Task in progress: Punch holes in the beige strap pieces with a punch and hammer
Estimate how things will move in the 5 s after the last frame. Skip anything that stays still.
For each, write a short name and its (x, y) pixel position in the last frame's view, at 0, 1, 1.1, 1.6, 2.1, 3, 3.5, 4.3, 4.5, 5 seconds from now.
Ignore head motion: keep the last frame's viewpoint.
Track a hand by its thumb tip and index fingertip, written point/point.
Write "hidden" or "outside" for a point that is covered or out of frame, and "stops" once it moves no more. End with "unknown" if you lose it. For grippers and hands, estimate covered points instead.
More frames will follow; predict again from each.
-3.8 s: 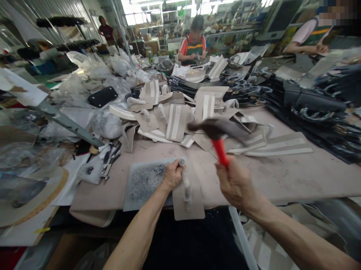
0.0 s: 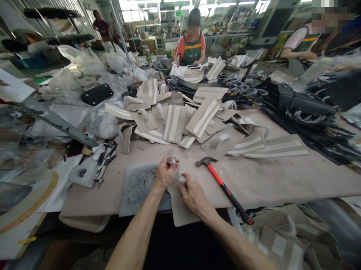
red and black claw hammer: (223, 185) (223, 185) (223, 185) (224, 193) (214, 179) (224, 186) stops
metal hole punch: (170, 162) (175, 161) (175, 161) (179, 163) (177, 165) (178, 165) (158, 150) (164, 163) (172, 160) (174, 161)
beige panel with handle: (183, 198) (186, 195) (186, 195) (186, 195) (186, 195) (186, 195) (197, 195) (181, 193) (186, 194) (187, 194)
left hand: (177, 164)/(174, 159) (182, 162)/(179, 161) (182, 162)/(179, 161) (183, 166)/(183, 165) (182, 167)/(183, 167) (184, 168)/(183, 168) (168, 150)/(164, 150) (173, 163)/(169, 160) (180, 162)/(176, 158) (182, 163)/(179, 160)
right hand: (180, 185)/(181, 176) (200, 185)/(200, 177) (211, 183)/(212, 177) (219, 191)/(219, 190) (210, 179)/(215, 183) (211, 185)/(206, 172) (183, 184)/(184, 181) (184, 196)/(185, 198) (185, 195)/(186, 197) (210, 182)/(203, 171)

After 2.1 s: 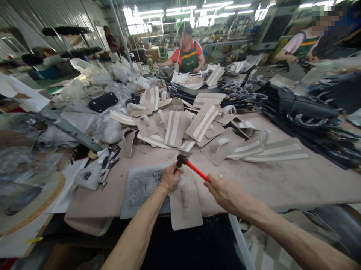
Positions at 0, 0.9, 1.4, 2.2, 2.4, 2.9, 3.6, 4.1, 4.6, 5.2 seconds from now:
red and black claw hammer: (211, 182) (222, 190) (222, 190) (222, 190) (222, 190) (222, 190) (220, 199) (213, 166) (219, 168) (226, 193)
metal hole punch: (177, 169) (178, 169) (158, 154) (164, 166) (172, 164) (174, 165) (178, 166) stops
beige panel with handle: (185, 199) (185, 199) (197, 199) (180, 196) (186, 197) (187, 198) (187, 198) (187, 198) (187, 198) (187, 202)
left hand: (182, 171)/(182, 171) (183, 172)/(183, 171) (167, 154)/(163, 154) (172, 166)/(168, 164) (180, 166)/(176, 162) (181, 167)/(178, 164) (182, 169)/(183, 166) stops
right hand: (207, 182)/(212, 186) (210, 188)/(205, 176) (182, 187)/(183, 184) (183, 200)/(184, 201) (184, 198)/(185, 201) (209, 185)/(203, 175) (211, 184)/(211, 189) (206, 167)/(210, 171) (210, 166)/(211, 171) (190, 189)/(192, 178)

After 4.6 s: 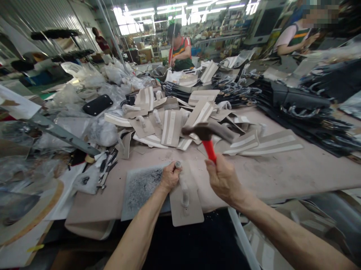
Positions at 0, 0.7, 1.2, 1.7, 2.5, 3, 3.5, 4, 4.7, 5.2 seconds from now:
red and black claw hammer: (215, 165) (224, 189) (224, 189) (224, 189) (224, 189) (224, 189) (224, 189) (226, 190) (207, 177) (211, 176)
metal hole punch: (177, 167) (177, 167) (167, 164) (162, 169) (165, 163) (149, 166) (170, 164) (173, 165) (175, 167) (176, 167)
beige panel with handle: (199, 117) (199, 117) (199, 117) (199, 117) (193, 121) (183, 193) (186, 195) stops
left hand: (181, 169)/(181, 169) (181, 169)/(181, 167) (165, 166)/(166, 166) (169, 166)/(169, 166) (171, 161)/(169, 162) (156, 162)/(151, 161) (177, 165)/(174, 161) (179, 166)/(177, 163) (179, 169)/(181, 169) (179, 170)/(181, 168)
right hand: (205, 164)/(207, 168) (188, 187)/(190, 176) unknown

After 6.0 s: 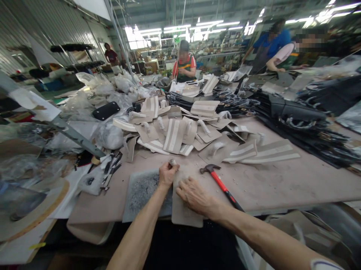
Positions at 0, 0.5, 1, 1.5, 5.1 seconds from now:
metal hole punch: (172, 164) (173, 165) (176, 168) (179, 168) hidden
left hand: (177, 164)/(175, 165) (180, 167)/(179, 165) (182, 170)/(180, 167) (183, 171)/(183, 170) unknown
right hand: (184, 192)/(181, 193) (184, 184)/(187, 182) (199, 183)/(201, 177) (215, 191)/(218, 193) unknown

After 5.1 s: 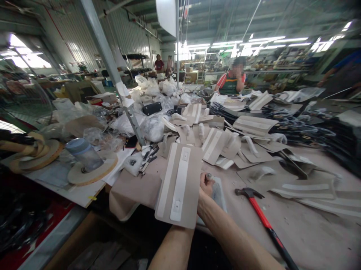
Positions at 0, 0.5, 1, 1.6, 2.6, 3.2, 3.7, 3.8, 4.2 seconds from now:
beige panel with handle: (261, 175) (261, 175) (261, 175) (261, 175) (260, 172) (224, 207) (233, 206) (242, 204) (242, 204)

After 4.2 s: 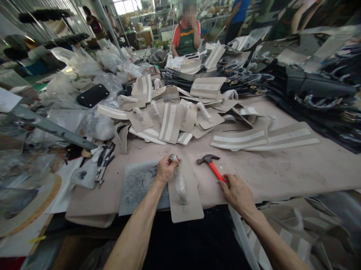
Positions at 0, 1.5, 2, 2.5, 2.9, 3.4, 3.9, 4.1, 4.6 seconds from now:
metal hole punch: (173, 159) hidden hidden (148, 147) (165, 159) (173, 158) (176, 159) (176, 159) (179, 160)
right hand: (221, 181)/(223, 178) (232, 169)/(233, 162) unknown

